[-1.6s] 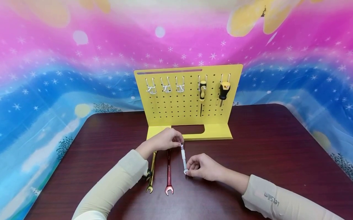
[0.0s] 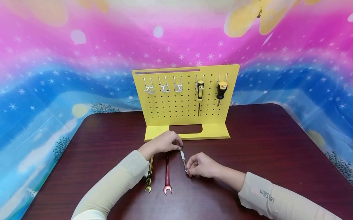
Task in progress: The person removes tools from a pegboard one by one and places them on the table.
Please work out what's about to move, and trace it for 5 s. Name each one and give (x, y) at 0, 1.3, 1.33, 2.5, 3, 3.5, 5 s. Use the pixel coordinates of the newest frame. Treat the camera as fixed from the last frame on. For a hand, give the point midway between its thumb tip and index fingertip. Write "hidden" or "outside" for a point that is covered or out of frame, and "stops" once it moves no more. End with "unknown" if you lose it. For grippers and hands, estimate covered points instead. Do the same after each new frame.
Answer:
left hand: (183, 148) (178, 136) (178, 135) (190, 86) (197, 81) (202, 80) (205, 84)
right hand: (190, 174) (199, 163) (200, 162) (208, 126) (204, 120) (200, 118) (200, 122)

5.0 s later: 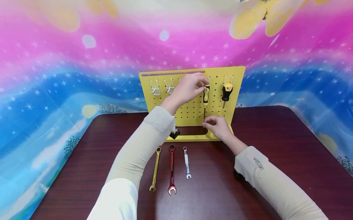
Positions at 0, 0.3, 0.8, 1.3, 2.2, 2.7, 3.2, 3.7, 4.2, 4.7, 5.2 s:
long yellow and black screwdriver: (206, 102) (206, 103) (206, 105) (206, 106) (207, 108) (205, 111) (205, 117) (204, 124) (204, 131) (202, 136) (203, 142)
left hand: (210, 86) (210, 86) (210, 87) (211, 87) (211, 87) (209, 91) (209, 97) (207, 104) (205, 111) (204, 117) (204, 123)
right hand: (205, 123) (206, 125) (206, 128) (206, 130) (206, 133) (205, 137) (207, 144) (206, 152) (206, 159) (206, 165) (207, 172)

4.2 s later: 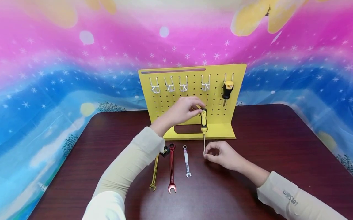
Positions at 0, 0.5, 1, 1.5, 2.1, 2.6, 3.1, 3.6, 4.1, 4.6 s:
long yellow and black screwdriver: (204, 130) (203, 135) (203, 141) (204, 147) (203, 154) (204, 159) (203, 161) stops
left hand: (206, 109) (204, 115) (204, 121) (204, 128) (203, 135) (203, 141) (203, 144) (204, 145) (203, 146) (199, 139)
right hand: (207, 158) (206, 164) (208, 171) (209, 178) (211, 185) (212, 189) (213, 190) (213, 190) (213, 190) (216, 181)

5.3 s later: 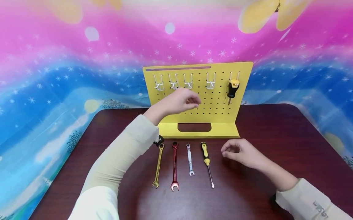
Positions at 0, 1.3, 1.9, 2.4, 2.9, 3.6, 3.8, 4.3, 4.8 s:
left hand: (201, 106) (232, 75) (239, 77) (238, 80) (238, 80) (238, 83) (238, 84) stops
right hand: (225, 155) (233, 112) (228, 108) (228, 107) (229, 106) (231, 107) (230, 108) (232, 110) (233, 111)

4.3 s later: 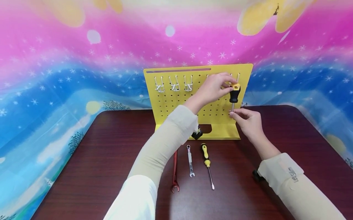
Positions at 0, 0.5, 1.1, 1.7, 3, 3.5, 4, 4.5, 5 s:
stubby black and yellow screwdriver: (234, 96) (235, 96) (237, 97) (236, 101) (228, 118) (227, 125) (227, 136) (226, 145) (224, 150)
left hand: (237, 86) (240, 86) (241, 86) (239, 90) (231, 107) (229, 115) (229, 125) (228, 135) (224, 141)
right hand: (232, 111) (233, 112) (234, 114) (233, 119) (228, 136) (228, 144) (229, 156) (229, 166) (229, 172)

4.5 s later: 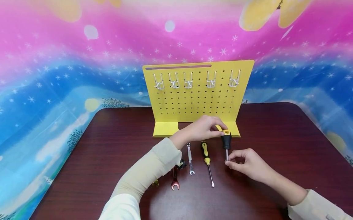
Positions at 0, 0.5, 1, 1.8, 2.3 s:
stubby black and yellow screwdriver: (227, 143) (224, 149) (223, 153) (223, 156) (223, 157)
left hand: (229, 133) (224, 139) (223, 144) (223, 148) (223, 148)
right hand: (229, 165) (229, 170) (229, 175) (229, 178) (230, 177)

